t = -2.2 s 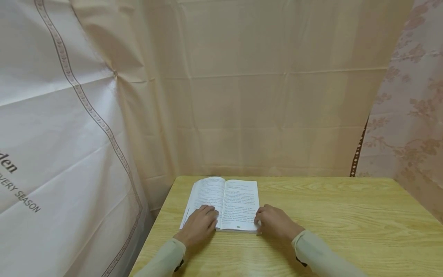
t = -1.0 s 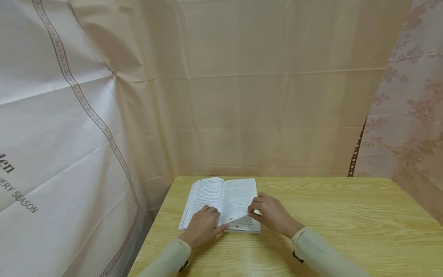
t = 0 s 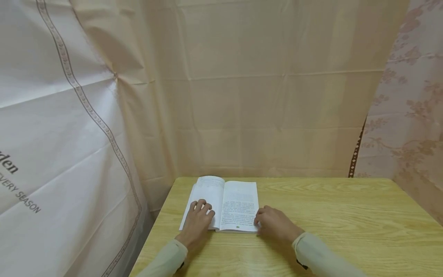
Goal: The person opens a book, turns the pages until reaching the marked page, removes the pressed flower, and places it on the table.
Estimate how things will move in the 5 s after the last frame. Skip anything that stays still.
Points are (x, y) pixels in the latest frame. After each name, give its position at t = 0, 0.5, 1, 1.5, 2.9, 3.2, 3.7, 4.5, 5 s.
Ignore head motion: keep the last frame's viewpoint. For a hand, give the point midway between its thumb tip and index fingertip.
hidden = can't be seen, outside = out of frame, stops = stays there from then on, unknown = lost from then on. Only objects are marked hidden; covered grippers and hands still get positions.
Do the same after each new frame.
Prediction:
left hand: (211, 214) (220, 219) (221, 220) (222, 223) (217, 216) (218, 219) (220, 222) (218, 224) (215, 217)
right hand: (256, 229) (257, 227) (256, 226) (255, 222) (256, 226) (258, 228) (257, 224) (247, 208) (255, 218)

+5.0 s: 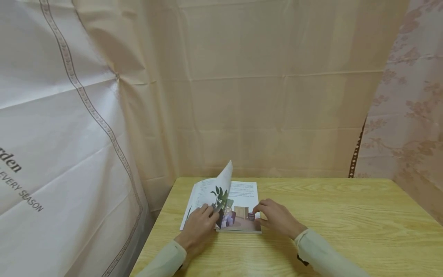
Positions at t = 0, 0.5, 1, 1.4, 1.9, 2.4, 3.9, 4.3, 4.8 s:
left hand: (216, 217) (219, 216) (220, 218) (220, 219) (225, 223) (235, 234) (218, 219) (219, 220) (222, 224)
right hand: (255, 218) (256, 229) (257, 226) (256, 224) (253, 218) (246, 211) (258, 228) (258, 225) (252, 216)

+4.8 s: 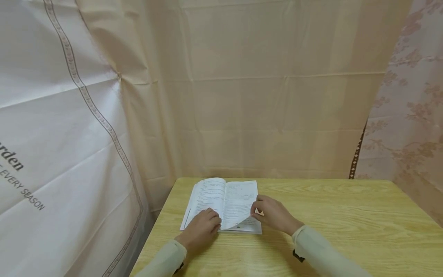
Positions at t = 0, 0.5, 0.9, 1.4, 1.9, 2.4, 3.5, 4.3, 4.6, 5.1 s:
right hand: (253, 217) (242, 207) (252, 223) (257, 228) (252, 216) (249, 208) (257, 227) (257, 225) (254, 219) (248, 208)

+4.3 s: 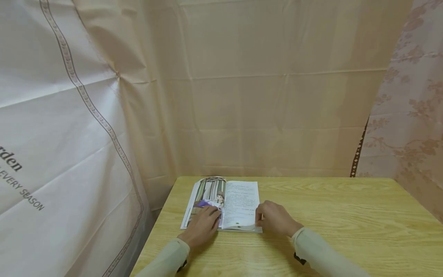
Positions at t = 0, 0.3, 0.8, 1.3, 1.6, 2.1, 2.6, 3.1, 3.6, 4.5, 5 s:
left hand: (221, 215) (226, 220) (221, 219) (209, 219) (208, 214) (210, 215) (220, 219) (224, 220) (210, 218) (211, 211) (218, 214)
right hand: (257, 224) (254, 218) (248, 207) (256, 226) (257, 228) (258, 224) (255, 217) (247, 207) (253, 218) (256, 229) (257, 229)

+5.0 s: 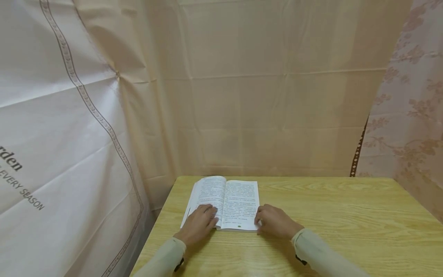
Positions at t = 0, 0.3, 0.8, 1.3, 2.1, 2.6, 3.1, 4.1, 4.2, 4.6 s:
left hand: (218, 214) (219, 214) (218, 215) (220, 215) (222, 217) (220, 211) (218, 213) (224, 219) stops
right hand: (257, 229) (257, 227) (258, 224) (256, 221) (241, 205) (254, 221) (258, 227) (256, 218) (255, 215) (249, 206)

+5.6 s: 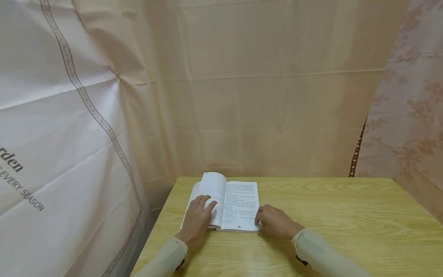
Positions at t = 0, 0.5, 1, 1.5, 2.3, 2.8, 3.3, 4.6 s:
left hand: (213, 205) (217, 215) (225, 223) (222, 219) (223, 214) (219, 220) (220, 219) (222, 214)
right hand: (258, 229) (258, 225) (255, 218) (248, 207) (255, 228) (256, 229) (256, 225) (254, 218)

